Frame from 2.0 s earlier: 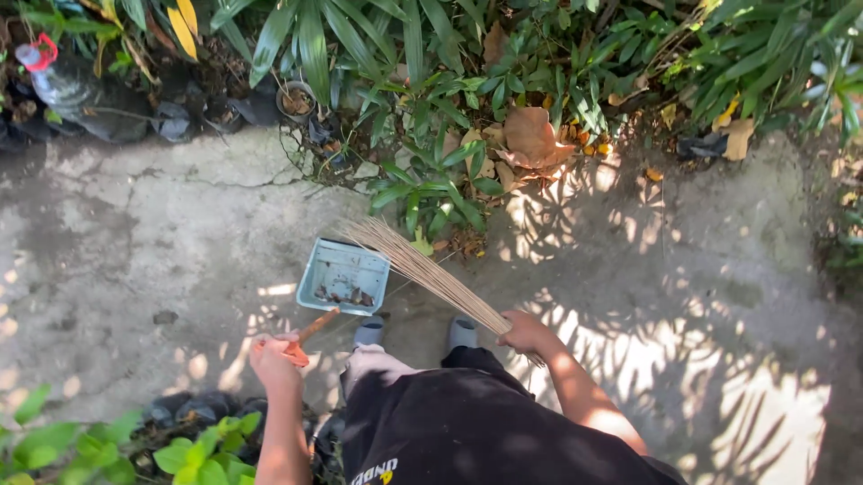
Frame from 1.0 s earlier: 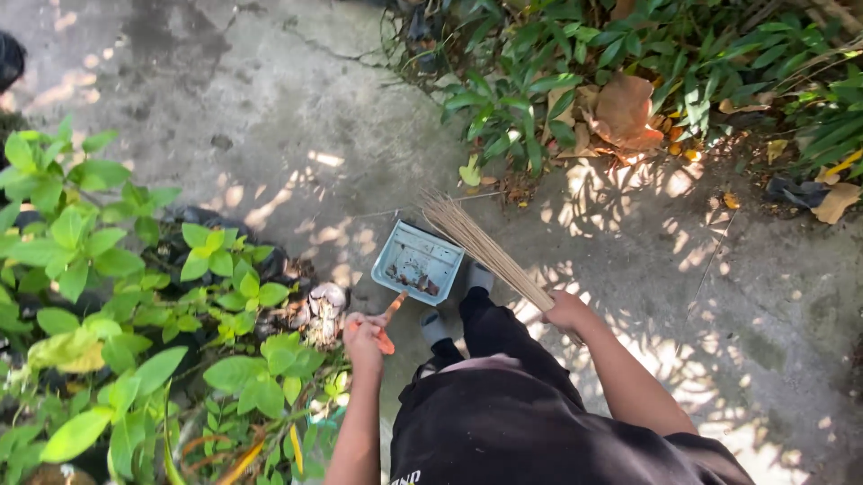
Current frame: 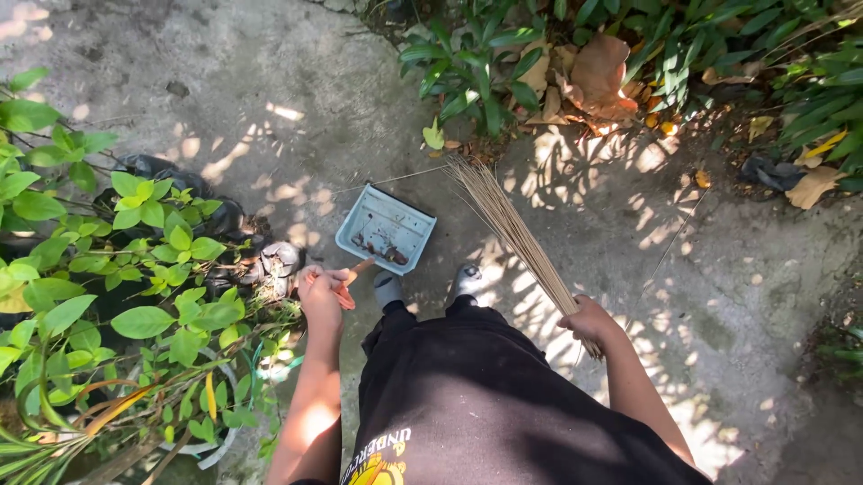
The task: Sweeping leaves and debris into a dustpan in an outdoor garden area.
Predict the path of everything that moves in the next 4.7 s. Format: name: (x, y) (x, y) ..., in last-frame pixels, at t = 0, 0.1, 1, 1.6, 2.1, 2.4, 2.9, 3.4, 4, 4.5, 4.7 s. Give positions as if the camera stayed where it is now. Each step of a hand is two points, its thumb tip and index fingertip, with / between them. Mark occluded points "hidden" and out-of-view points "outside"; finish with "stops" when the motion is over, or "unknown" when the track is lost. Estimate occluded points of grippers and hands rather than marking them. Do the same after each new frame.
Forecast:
light blue dustpan with orange handle: (386, 230) (395, 232) (425, 238) (365, 247) (362, 246) (362, 248) (370, 250) (370, 253) (385, 257) (416, 266) (415, 273)
stick broom: (523, 247) (529, 245) (517, 261) (493, 283) (477, 274) (455, 290) (464, 283) (456, 271) (467, 282) (527, 282) (527, 310)
left hand: (329, 280)/(322, 271) (335, 277)/(330, 267) (376, 285)/(377, 297) (324, 283)/(327, 286) (313, 256)/(326, 268) (318, 246)/(330, 260) (330, 235)/(342, 252) (324, 243)/(335, 258) (328, 278)/(339, 286) (348, 293)/(353, 302) (347, 287)/(352, 297)
right hand: (559, 323)/(567, 303) (563, 322)/(571, 302) (545, 347)/(560, 324) (510, 373)/(524, 355) (501, 373)/(516, 344) (505, 375)/(515, 341) (512, 363)/(511, 339) (503, 348)/(502, 322) (528, 343)/(515, 316) (580, 359)/(575, 331) (593, 395)/(587, 362)

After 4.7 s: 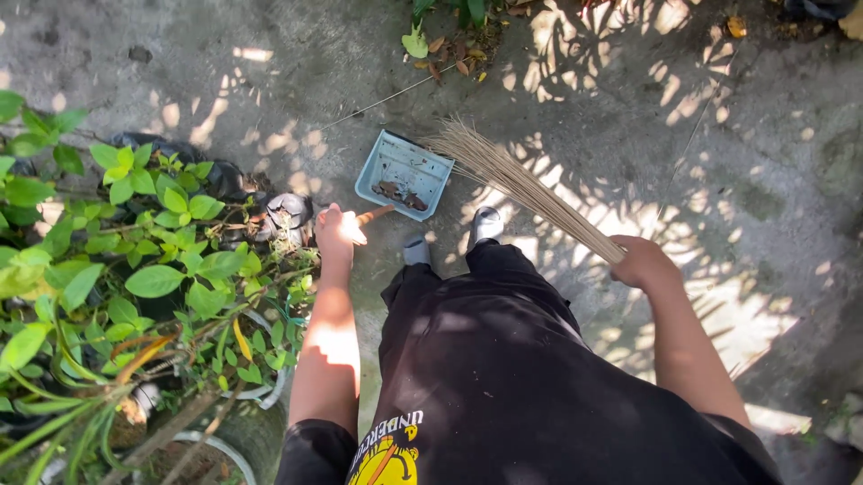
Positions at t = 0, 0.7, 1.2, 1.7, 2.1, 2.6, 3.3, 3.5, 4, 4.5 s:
light blue dustpan with orange handle: (403, 176) (377, 197) (365, 202) (358, 202) (355, 203) (353, 206) (394, 201) (443, 186) (577, 129) (587, 133)
stick broom: (533, 194) (497, 212) (483, 207) (508, 220) (498, 240) (468, 223) (534, 224) (580, 238) (655, 264) (658, 252)
left hand: (334, 203)/(342, 213) (323, 190)/(338, 205) (290, 216)/(310, 227) (299, 202)/(313, 212) (297, 204)/(312, 216) (281, 220)/(300, 233) (314, 263)/(312, 252) (354, 244)/(351, 231) (449, 235)/(452, 219) (476, 243)/(474, 235)
right hand: (615, 267)/(606, 236) (542, 312)/(546, 277) (543, 309)/(542, 274) (570, 318)/(567, 277) (566, 339)/(570, 300) (536, 320)/(536, 282) (546, 332)/(564, 296) (568, 333)/(585, 305) (635, 339)/(649, 321) (647, 329)/(654, 311)

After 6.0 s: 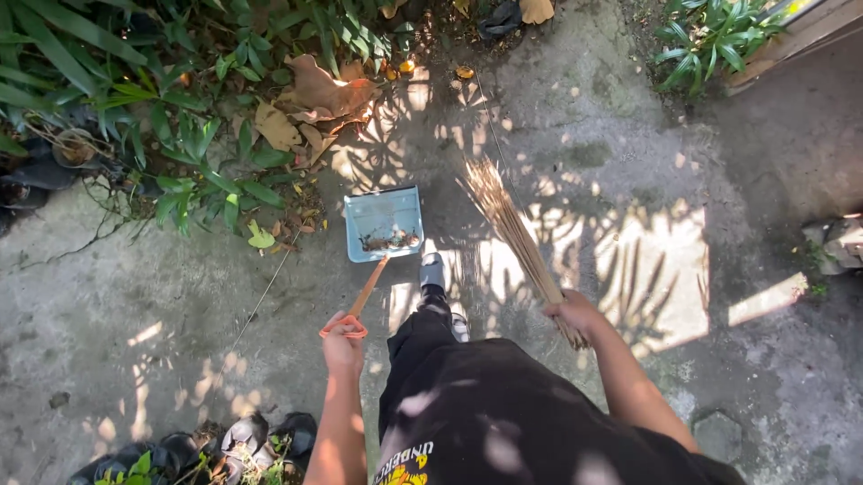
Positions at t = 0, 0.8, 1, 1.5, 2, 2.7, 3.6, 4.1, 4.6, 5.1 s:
light blue dustpan with orange handle: (384, 226) (428, 146) (457, 122) (503, 99) (502, 92) (504, 87) (488, 105) (501, 93) (520, 80) (516, 98)
stick broom: (520, 242) (550, 148) (571, 125) (626, 87) (603, 84) (608, 67) (586, 59) (601, 55) (577, 12) (599, 38)
left hand: (350, 330)/(342, 314) (383, 199)/(375, 188) (406, 177)/(396, 168) (458, 126)/(457, 128) (457, 100)/(454, 104) (455, 99)/(453, 97) (447, 123)/(443, 126) (456, 122)/(463, 117) (479, 129)/(482, 126) (491, 141)/(495, 146)
right hand: (545, 311)/(551, 297) (569, 217)/(577, 207) (603, 196)/(608, 184) (657, 145)/(662, 138) (682, 129)/(673, 112) (664, 130)/(659, 120) (593, 110)/(592, 116) (635, 113)/(631, 115) (645, 49)/(635, 43) (677, 48)/(661, 37)

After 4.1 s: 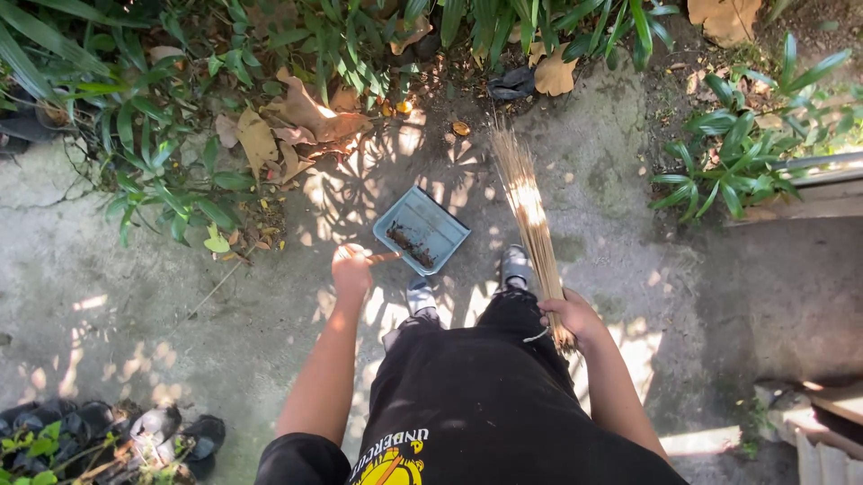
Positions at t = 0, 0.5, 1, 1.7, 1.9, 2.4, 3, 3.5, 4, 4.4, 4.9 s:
light blue dustpan with orange handle: (421, 232) (447, 221) (441, 235) (427, 253) (420, 258) (388, 266) (386, 261) (396, 247) (404, 240) (396, 248) (378, 276)
stick broom: (531, 226) (531, 161) (547, 193) (535, 237) (520, 236) (511, 237) (510, 242) (512, 212) (524, 221) (518, 228) (499, 220)
left hand: (364, 252)/(370, 251) (381, 270)/(385, 267) (395, 280)/(401, 283) (393, 295)/(396, 299) (361, 305)/(364, 303) (327, 275)/(336, 284) (331, 265)/(338, 269) (326, 275)/(334, 280) (344, 257)/(350, 260) (341, 257)/(349, 265) (312, 333)/(316, 330)
right hand: (541, 303)/(542, 298) (584, 228)/(583, 210) (614, 240)/(611, 213) (586, 306)/(592, 277) (555, 294)/(561, 276) (563, 304)/(567, 275) (593, 289)/(577, 262) (576, 258)/(571, 235) (605, 260)/(599, 238) (595, 278)/(590, 257) (573, 283)/(575, 255)

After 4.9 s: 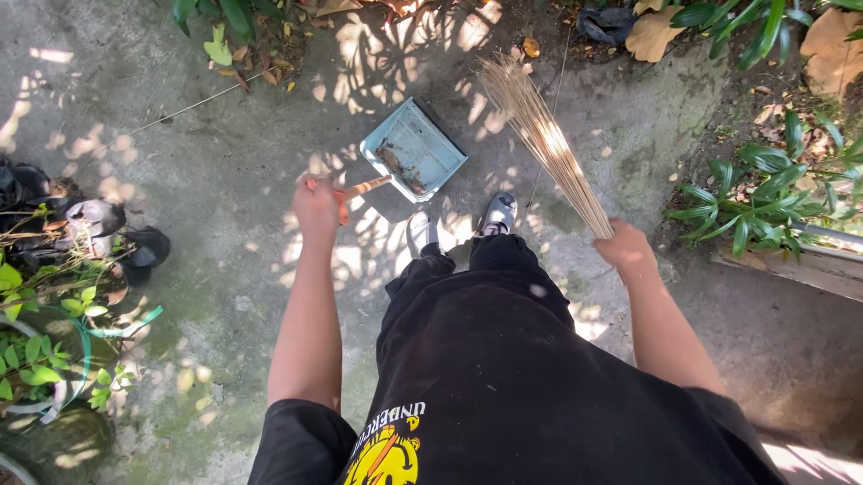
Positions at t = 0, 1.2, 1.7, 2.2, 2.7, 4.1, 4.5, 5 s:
light blue dustpan with orange handle: (413, 151) (378, 162) (377, 169) (384, 172) (389, 178) (293, 178) stops
stick broom: (553, 152) (537, 172) (522, 164) (535, 181) (543, 189) (449, 222) (442, 209) (436, 203)
left hand: (322, 179)/(327, 178) (307, 131)/(312, 137) (310, 146)/(310, 149) (320, 157)/(319, 158) (331, 183)/(329, 183) (227, 151)/(227, 149) (229, 159)/(229, 157) (225, 169)/(224, 166)
right hand: (595, 244)/(609, 219) (601, 265)/(607, 235) (582, 257)/(587, 229) (584, 280)/(589, 256) (589, 284)/(596, 261) (498, 297)/(505, 269) (476, 293)/(484, 274) (472, 288)/(479, 268)

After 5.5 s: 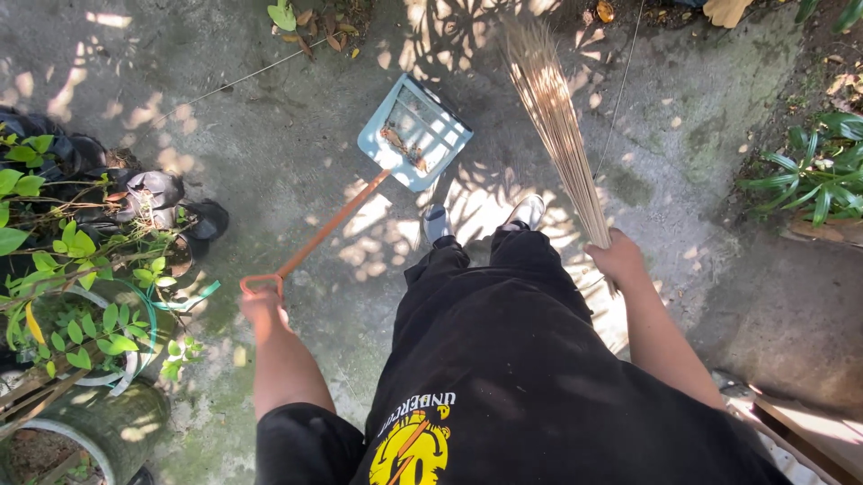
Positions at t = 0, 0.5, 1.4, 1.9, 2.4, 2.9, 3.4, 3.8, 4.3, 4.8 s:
light blue dustpan with orange handle: (414, 135) (416, 122) (518, 113) (536, 113) (607, 103) (634, 126) (650, 133) (672, 133) (673, 110) (838, 81)
stick broom: (565, 148) (545, 135) (625, 175) (642, 197) (673, 206) (709, 223) (704, 226) (712, 245) (734, 224) (795, 202)
left hand: (275, 263)/(268, 256) (310, 297)/(305, 265) (366, 238)/(368, 214) (381, 237)/(386, 211) (445, 230)/(447, 199) (491, 229)/(495, 208) (525, 196)/(521, 191) (557, 176)/(552, 168) (594, 134)/(598, 122) (735, 54)/(743, 38)
right hand: (585, 247)/(600, 235) (575, 238)/(585, 230) (616, 272)/(628, 269) (635, 284)/(647, 279) (667, 288)/(674, 283) (687, 296)/(690, 295) (682, 299)/(683, 298) (682, 311)/(678, 312) (698, 283)/(700, 287) (737, 254)/(729, 261)

